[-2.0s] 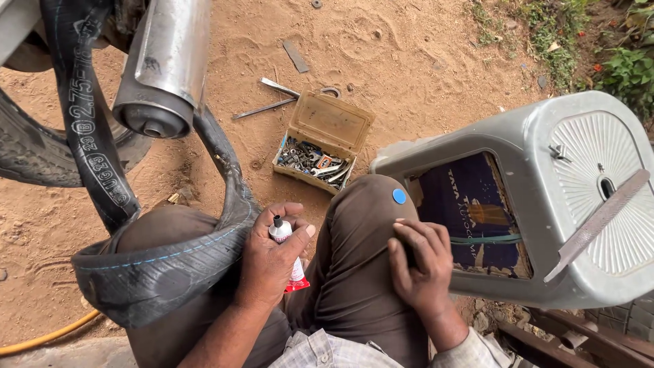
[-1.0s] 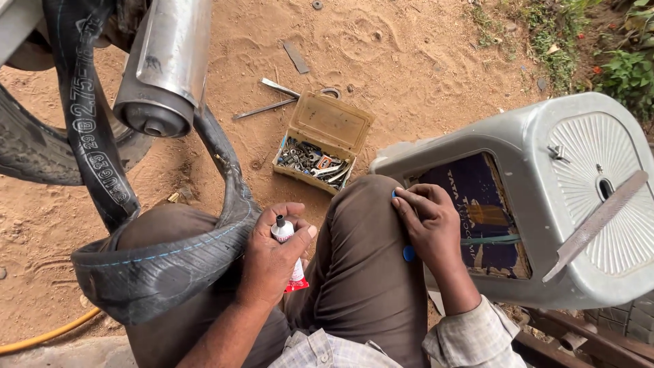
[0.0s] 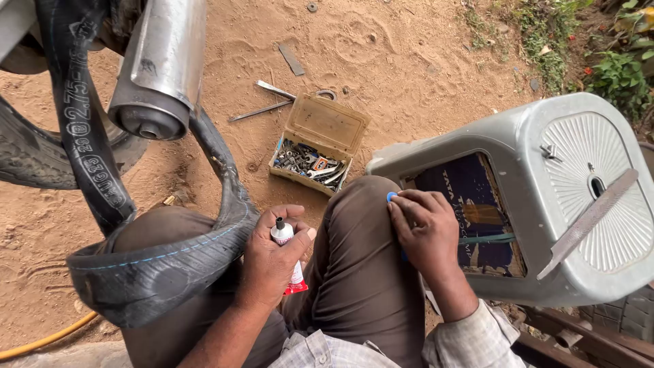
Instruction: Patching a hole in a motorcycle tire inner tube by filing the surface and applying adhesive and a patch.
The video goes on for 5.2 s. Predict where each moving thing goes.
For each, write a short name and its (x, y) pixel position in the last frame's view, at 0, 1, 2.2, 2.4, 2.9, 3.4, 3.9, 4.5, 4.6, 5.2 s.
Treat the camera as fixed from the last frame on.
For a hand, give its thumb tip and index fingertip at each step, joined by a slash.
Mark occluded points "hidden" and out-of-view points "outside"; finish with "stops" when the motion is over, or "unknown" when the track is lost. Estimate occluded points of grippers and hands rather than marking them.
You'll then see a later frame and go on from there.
white and red adhesive tube: (288, 252) (289, 251) (296, 245) (295, 245) (297, 245) (294, 235) stops
round blue tire patch: (391, 197) (406, 189) (333, 221) (329, 222) (327, 226) (320, 225) (318, 223) (324, 223) stops
left hand: (312, 233)/(301, 212) (313, 234)/(304, 213) (320, 234)/(312, 197) (320, 234)/(312, 198) (321, 237)/(315, 201) (317, 230)/(310, 203) (316, 230)/(309, 202) stops
right hand: (393, 201)/(396, 192) (404, 195)/(409, 189) (347, 220)/(340, 212) (342, 221)/(337, 213) (339, 221)/(336, 215) (337, 219)/(323, 223) (328, 228)/(324, 225) (336, 220)/(330, 221) (336, 220)/(330, 221) (332, 222)/(327, 215)

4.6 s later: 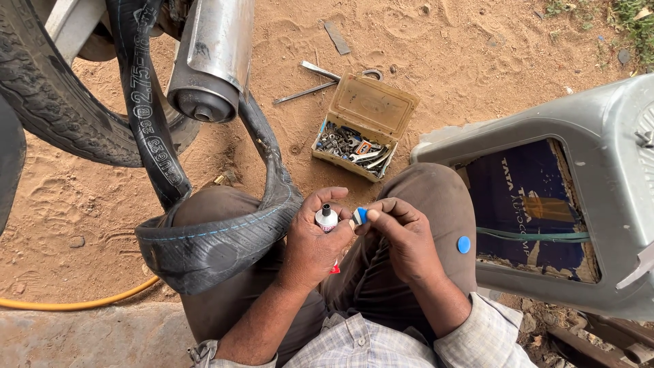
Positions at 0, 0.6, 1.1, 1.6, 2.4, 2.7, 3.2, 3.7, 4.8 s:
right hand: (374, 213)/(367, 214) (370, 216)/(365, 207) (368, 214)/(366, 202) (362, 223)/(359, 202) (365, 221)/(361, 214) (368, 218)/(364, 212) (365, 218)/(360, 220) (363, 221)/(358, 225) (367, 217)/(360, 219)

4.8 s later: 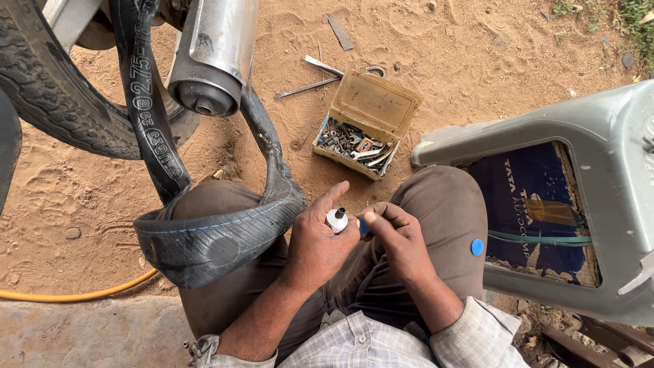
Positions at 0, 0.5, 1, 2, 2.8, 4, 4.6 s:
white and red adhesive tube: (337, 221) (330, 217) (333, 217) (313, 213) (324, 221) stops
round blue tire patch: (364, 225) (359, 219) (360, 219) (349, 223) (339, 144) stops
round blue patch with foil back: (477, 246) (477, 246) (477, 246) (477, 246) (477, 246) (458, 237) (474, 211)
left hand: (354, 221)/(344, 184) (350, 218)/(341, 185) (355, 216)/(343, 183) (337, 206)/(315, 172) (352, 219)/(339, 188) stops
right hand: (370, 217)/(363, 218) (370, 215)/(363, 218) (369, 216)/(364, 208) (357, 224)/(350, 221) (501, 245)/(502, 236) (449, 242)/(458, 225) (485, 217)/(488, 196)

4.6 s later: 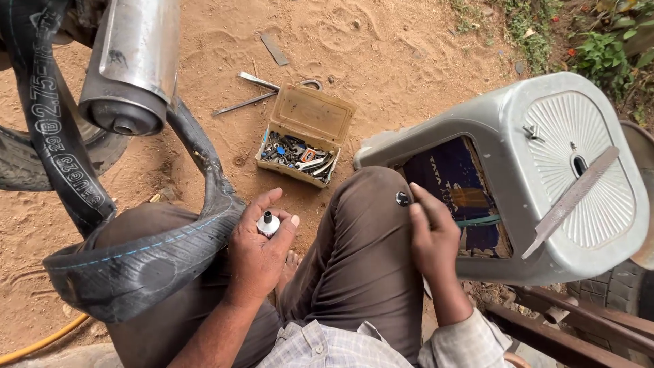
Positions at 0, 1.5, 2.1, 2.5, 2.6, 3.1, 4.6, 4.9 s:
white and red adhesive tube: (268, 225) (266, 223) (277, 224) (286, 228) (297, 238) (306, 223) outside (160, 329)
round blue patch with foil back: (403, 198) hidden (400, 230) (400, 230) (400, 230) (400, 230) (212, 220) (201, 205)
black rubber inner tube: (143, 266) (143, 266) (143, 266) (143, 266) (143, 266) (143, 266) (142, 266) (121, 238)
left hand: (294, 219)/(279, 193) (293, 219)/(278, 192) (301, 225)/(289, 193) (306, 229)/(303, 200) (300, 228)/(298, 200) (272, 254)/(272, 211) (148, 341)/(150, 280) (130, 286)/(145, 253)
right hand: (416, 204)/(417, 186) (386, 190)/(393, 175) (432, 212)/(430, 191) (305, 263)/(299, 242) (308, 263)/(300, 250) (339, 209)/(322, 206) (239, 209)/(234, 205) (227, 197)/(221, 192)

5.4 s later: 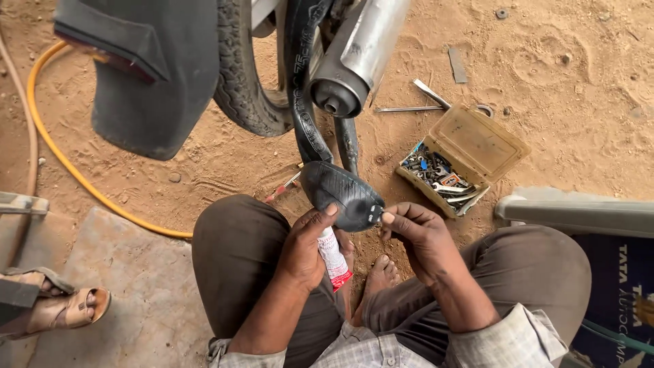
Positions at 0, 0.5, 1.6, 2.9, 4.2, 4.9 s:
round blue patch with foil back: (375, 214) (363, 213) (362, 210) (358, 206) (570, 270) (558, 277)
left hand: (331, 209)/(341, 216) (354, 228)/(349, 214) (341, 220)/(349, 220) (320, 203)/(341, 210) (316, 204)/(342, 207) (323, 205)/(358, 212)
right hand: (390, 217)/(385, 216) (379, 219)/(374, 218) (375, 216)/(373, 218) (371, 215)/(375, 206) (584, 270)/(588, 262) (369, 242)/(370, 226)

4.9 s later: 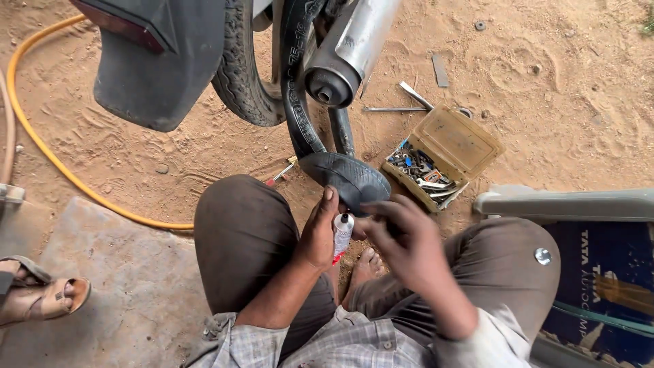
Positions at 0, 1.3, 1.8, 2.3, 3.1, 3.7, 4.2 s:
white and red adhesive tube: (341, 236) (371, 210) (356, 218) (354, 219) (347, 219) (365, 233) (388, 226)
black rubber inner tube: (345, 180) (334, 174) (335, 177) (329, 179) (329, 178) (332, 179) (332, 182)
left hand: (325, 190)/(357, 200) (336, 195)/(341, 194) (336, 197)/(338, 200) (334, 197)/(329, 202) (335, 199)/(330, 202) (343, 203)/(344, 194) (333, 187)/(340, 206)
right hand: (369, 226)/(370, 212) (403, 208)/(410, 208) (371, 223)/(381, 216) (365, 231)/(378, 195) (369, 230)/(380, 198) (394, 206)/(379, 226) (392, 216)/(374, 223)

